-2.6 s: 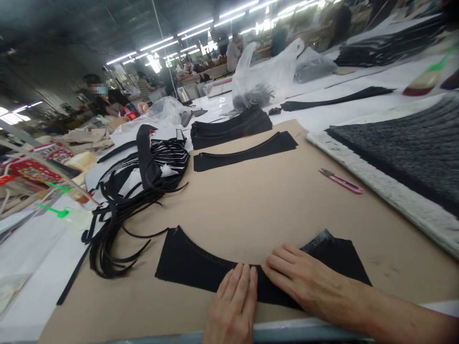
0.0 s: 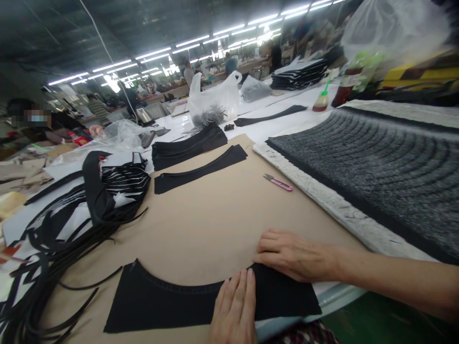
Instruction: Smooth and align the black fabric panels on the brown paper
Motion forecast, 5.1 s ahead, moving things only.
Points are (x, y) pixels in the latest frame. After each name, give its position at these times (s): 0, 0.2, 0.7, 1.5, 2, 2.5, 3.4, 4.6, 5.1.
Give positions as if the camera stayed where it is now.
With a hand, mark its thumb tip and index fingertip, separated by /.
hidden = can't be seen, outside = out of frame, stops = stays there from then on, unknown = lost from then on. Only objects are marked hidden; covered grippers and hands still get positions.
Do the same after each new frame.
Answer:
black curved fabric panel: (212, 305) (205, 305) (211, 303) (214, 297) (221, 288) (220, 289) (212, 301) (238, 295) (207, 301)
left hand: (239, 304)/(251, 274) (246, 279)/(251, 258) (256, 275)/(270, 259) (256, 275)/(271, 249) (255, 273)/(271, 249) (258, 274)/(271, 249) (257, 281)/(265, 255) (209, 294)/(219, 273) (125, 284)/(147, 258)
right hand: (268, 262)/(256, 263) (269, 263)/(259, 255) (276, 251)/(271, 254) (285, 247)/(279, 250) (293, 243)/(283, 246) (298, 251)/(276, 247) (295, 261)/(267, 250) unknown

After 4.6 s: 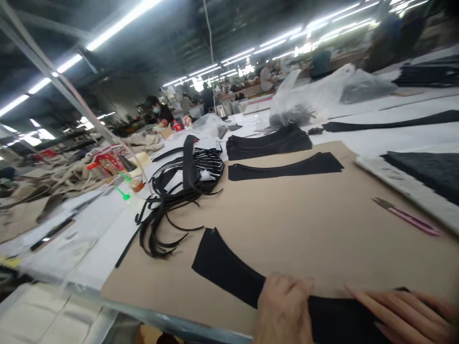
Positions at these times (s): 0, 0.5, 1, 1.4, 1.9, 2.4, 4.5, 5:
black curved fabric panel: (316, 317) (268, 298) (284, 205) (273, 173) stops
left hand: (296, 296)/(310, 282) (208, 243)/(225, 231) (231, 193)/(234, 192) (247, 162)/(245, 158) (263, 175)/(264, 166) unknown

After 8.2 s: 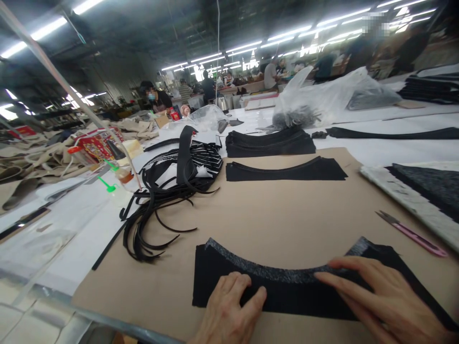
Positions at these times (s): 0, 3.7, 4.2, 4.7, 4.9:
thin black strip: (281, 319) hidden (240, 294) (257, 278) (256, 277)
left hand: (248, 299)/(265, 287) (178, 223)/(189, 202) (235, 279)/(230, 285) (211, 246)/(213, 251) (211, 246)/(215, 250)

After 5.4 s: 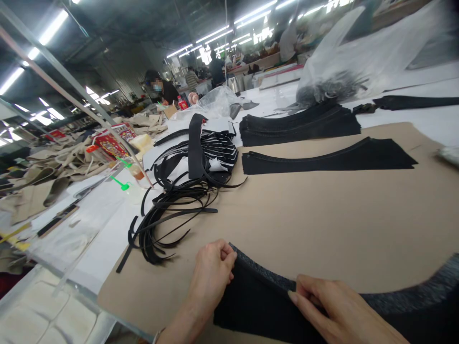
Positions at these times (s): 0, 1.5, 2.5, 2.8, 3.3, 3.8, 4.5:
black curved fabric panel: (351, 323) (355, 323) (352, 328) (354, 326) (347, 328) (344, 332) (340, 331)
thin black strip: (290, 294) (318, 304) (330, 305) (331, 306) (342, 310) stops
left hand: (231, 253)/(234, 260) (236, 269)/(251, 270) (237, 289)/(262, 278) (238, 289)/(263, 281) (280, 317)/(298, 295) (284, 316)/(306, 303) (284, 312)/(312, 306)
right hand: (293, 290)/(307, 319) (292, 287)/(303, 314) (296, 286)/(301, 307) (297, 287)/(304, 303) (313, 291)/(326, 306) (360, 313)/(371, 332) (358, 308)/(368, 323)

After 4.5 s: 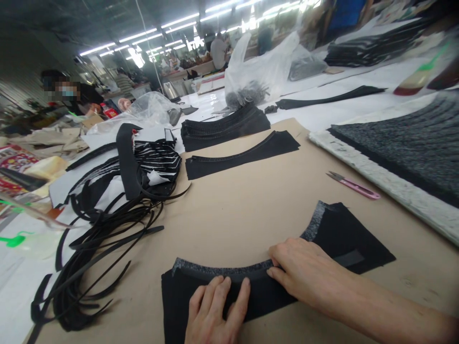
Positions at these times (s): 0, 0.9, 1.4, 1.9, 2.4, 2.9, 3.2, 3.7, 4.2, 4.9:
black curved fabric panel: (271, 290) (282, 285) (282, 285) (275, 274) (278, 275) (278, 273) (279, 275) (289, 269) stops
thin black strip: (267, 271) (271, 270) (268, 271) (264, 271) (266, 269) (265, 268) (267, 270) (279, 265) stops
left hand: (227, 299)/(246, 282) (267, 292)/(276, 274) (268, 289)/(279, 271) (282, 280)/(295, 264) (288, 274)/(299, 259) (288, 272)/(300, 258) (293, 266)/(303, 256) (309, 258)/(314, 240) (311, 257)/(316, 240) (316, 255)/(316, 238)
right hand: (276, 265)/(283, 273) (304, 255)/(307, 261) (302, 253)/(307, 258) (315, 247)/(321, 244) (324, 232)/(330, 236) (320, 231)/(326, 235) (320, 234)/(324, 223) (331, 214)/(322, 205) (331, 212)/(320, 204) (329, 209)/(330, 207)

